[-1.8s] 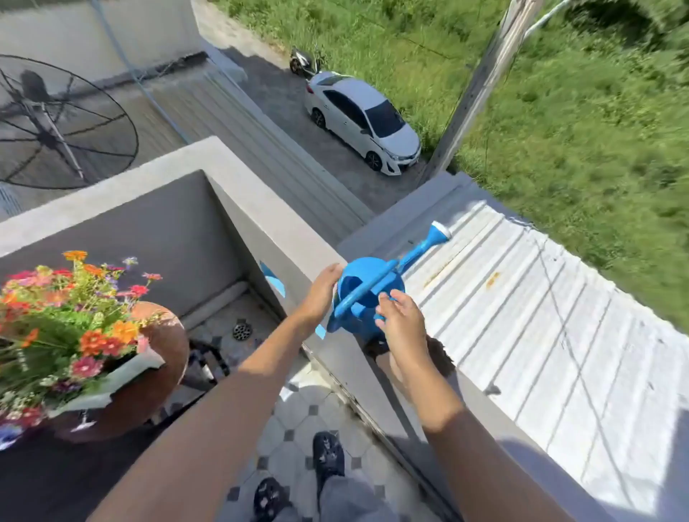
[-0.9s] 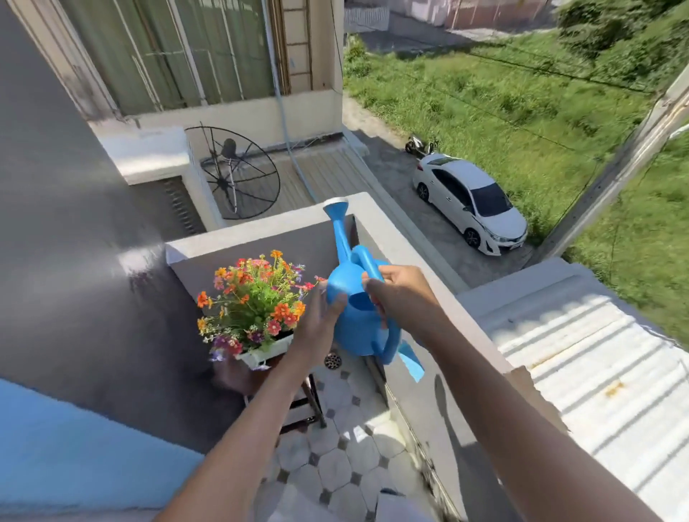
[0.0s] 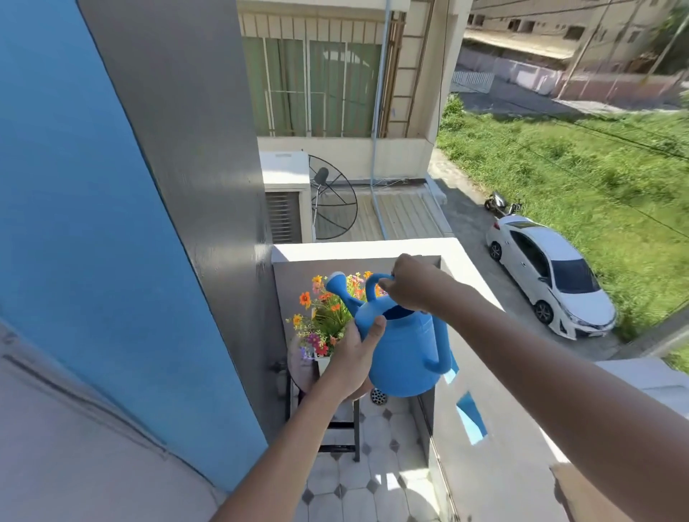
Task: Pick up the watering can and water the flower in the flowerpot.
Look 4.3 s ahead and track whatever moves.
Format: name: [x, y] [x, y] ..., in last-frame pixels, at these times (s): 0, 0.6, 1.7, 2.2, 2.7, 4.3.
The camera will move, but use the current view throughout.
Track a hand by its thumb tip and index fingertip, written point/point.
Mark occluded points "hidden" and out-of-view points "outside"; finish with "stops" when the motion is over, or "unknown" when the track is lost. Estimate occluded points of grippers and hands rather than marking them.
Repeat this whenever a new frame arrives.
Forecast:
blue watering can: [403, 344] [411, 331] [432, 329] [460, 337] [433, 345] [487, 384]
left hand: [385, 316]/[384, 320] [391, 299]/[392, 320] [416, 288]/[416, 315] [443, 296]/[439, 317] [416, 304]/[416, 326] [461, 343]/[450, 357]
right hand: [386, 276]/[401, 283] [388, 264]/[409, 270] [419, 265]/[423, 269] [446, 269]/[455, 281] [407, 274]/[427, 276] [465, 304]/[479, 312]

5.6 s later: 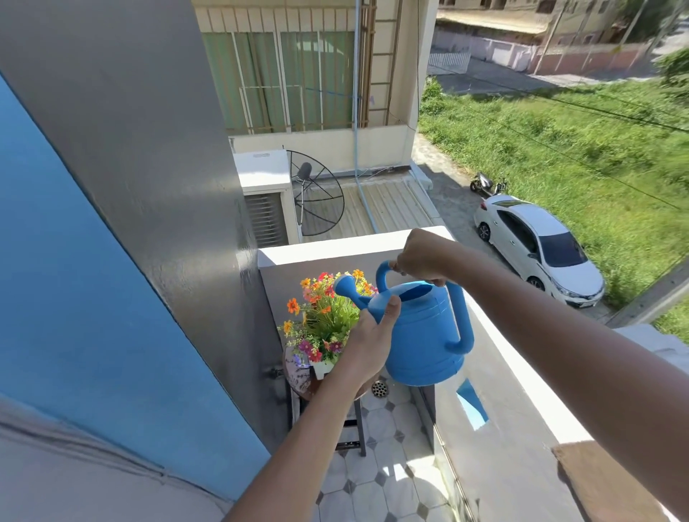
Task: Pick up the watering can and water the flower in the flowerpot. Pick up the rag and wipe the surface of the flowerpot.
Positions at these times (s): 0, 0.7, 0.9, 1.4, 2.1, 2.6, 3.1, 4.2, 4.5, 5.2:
blue watering can: [420, 333] [422, 342] [416, 341] [485, 352] [557, 368] stops
white flowerpot with colorful flowers: [323, 325] [323, 325] [323, 325] [323, 325] [323, 325] [323, 325] [323, 325] [323, 325] [330, 331] [324, 341]
brown rag: [603, 482] [603, 482] [603, 482] [603, 482] [603, 482] [603, 482] [610, 484] [452, 382] [421, 371] [415, 343]
left hand: [400, 295]/[405, 318] [418, 313]/[403, 318] [410, 316]/[397, 316] [485, 336]/[476, 335] [558, 340]/[564, 344] [583, 317]/[579, 315] [618, 456]/[605, 441] [445, 370]/[448, 364] [377, 361]/[382, 368] [355, 355]/[366, 349]
right hand: [408, 261]/[396, 254] [415, 276]/[430, 296] [422, 290]/[436, 308] [515, 329]/[512, 340] [583, 353]/[573, 359] [608, 367]/[599, 361] [649, 508]/[639, 494] [468, 395]/[460, 390] [424, 366]/[425, 365] [419, 335]/[427, 339]

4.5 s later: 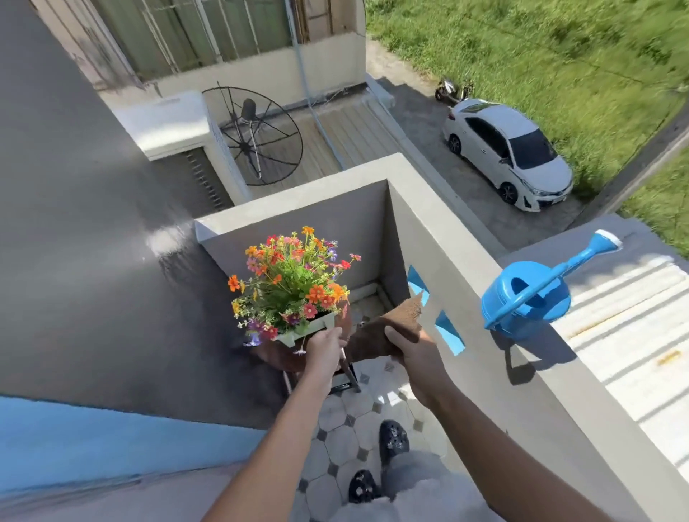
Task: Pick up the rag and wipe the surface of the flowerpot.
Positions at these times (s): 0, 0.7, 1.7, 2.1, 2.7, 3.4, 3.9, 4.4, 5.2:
white flowerpot with colorful flowers: [293, 296] [291, 305] [250, 242] [227, 230] [232, 226] [227, 212] [242, 214] stops
brown rag: [385, 329] [381, 298] [322, 210] [303, 226] [323, 202] [309, 231] [319, 221] [324, 238] [327, 221]
left hand: [337, 329]/[344, 333] [319, 320]/[328, 312] [269, 269]/[283, 268] [258, 256]/[273, 255] [262, 253]/[268, 251] [256, 247]/[265, 238] [275, 247]/[280, 244] [273, 248]/[280, 245] [271, 244]/[282, 240]
right hand: [384, 329]/[387, 324] [380, 289]/[392, 288] [319, 224]/[312, 216] [299, 234]/[290, 230] [324, 211]/[315, 211] [304, 248]/[297, 247] [319, 215]/[313, 200] [318, 247]/[318, 240] [324, 226]/[320, 221]

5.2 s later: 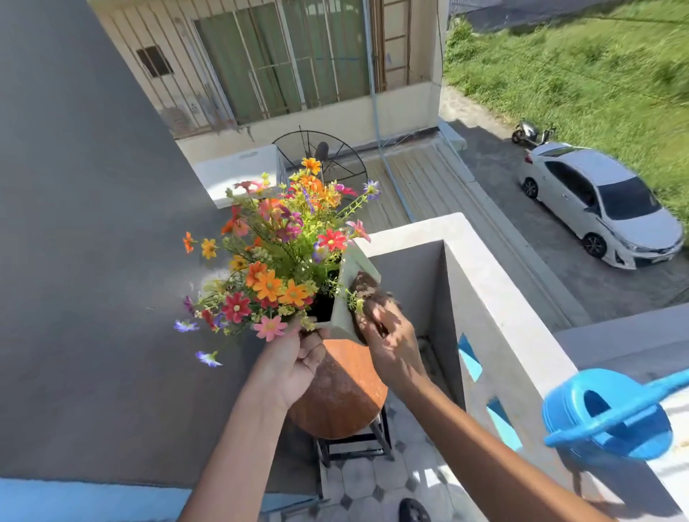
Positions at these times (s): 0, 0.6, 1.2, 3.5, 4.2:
white flowerpot with colorful flowers: [291, 267] [293, 267] [281, 257] [312, 278] [329, 245]
brown rag: [368, 296] [366, 236] [357, 312] [386, 303] [367, 299]
left hand: [306, 321]/[316, 321] [310, 316]/[325, 316] [295, 313]/[302, 311] [262, 314]/[274, 323] [326, 286]/[341, 310]
right hand: [361, 311]/[358, 302] [358, 245]/[356, 236] [353, 319]/[348, 314] [401, 273]/[409, 262] [392, 284]/[403, 278]

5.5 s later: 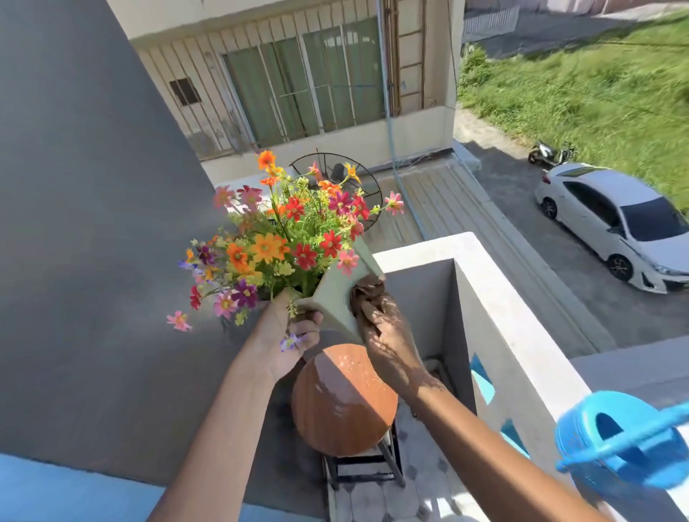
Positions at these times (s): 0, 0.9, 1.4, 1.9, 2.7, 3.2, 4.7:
white flowerpot with colorful flowers: [298, 256] [292, 257] [293, 254] [298, 264] [329, 265] [312, 265] [299, 264]
brown rag: [367, 296] [354, 297] [345, 297] [378, 272] [393, 311] [361, 315] [383, 262]
left hand: [301, 296]/[303, 309] [305, 301]/[312, 310] [309, 299]/[314, 307] [293, 309]/[294, 323] [271, 298]/[286, 313] [335, 307]/[340, 328] [326, 314]/[332, 319]

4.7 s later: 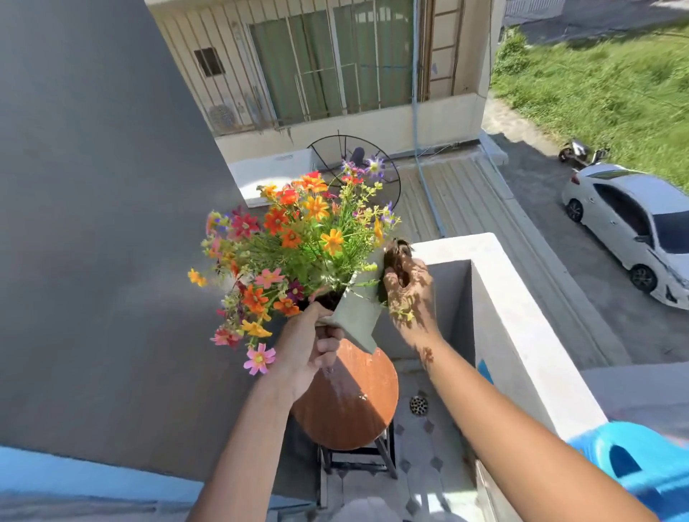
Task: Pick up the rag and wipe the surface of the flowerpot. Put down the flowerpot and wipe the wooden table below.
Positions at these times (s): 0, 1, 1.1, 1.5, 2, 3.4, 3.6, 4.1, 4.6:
white flowerpot with colorful flowers: [307, 260] [278, 254] [277, 256] [276, 261] [273, 263] [273, 268] [272, 268] [274, 275] [275, 279]
brown rag: [396, 264] [314, 365] [301, 391] [328, 374] [365, 355] [299, 396] [318, 389] [314, 393] [372, 365]
left hand: [331, 315]/[337, 322] [296, 296]/[303, 299] [293, 291]/[300, 293] [291, 291]/[295, 292] [289, 290]/[294, 292] [290, 290]/[294, 292] [289, 290]/[295, 293] [293, 298]/[299, 301] [294, 305]/[302, 308]
right hand: [391, 274]/[388, 267] [313, 385]/[309, 370] [307, 407]/[298, 393] [335, 395]/[321, 384] [363, 387]/[365, 376] [303, 416]/[293, 406] [321, 407]/[315, 395] [305, 410]/[300, 399] [383, 381]/[381, 367]

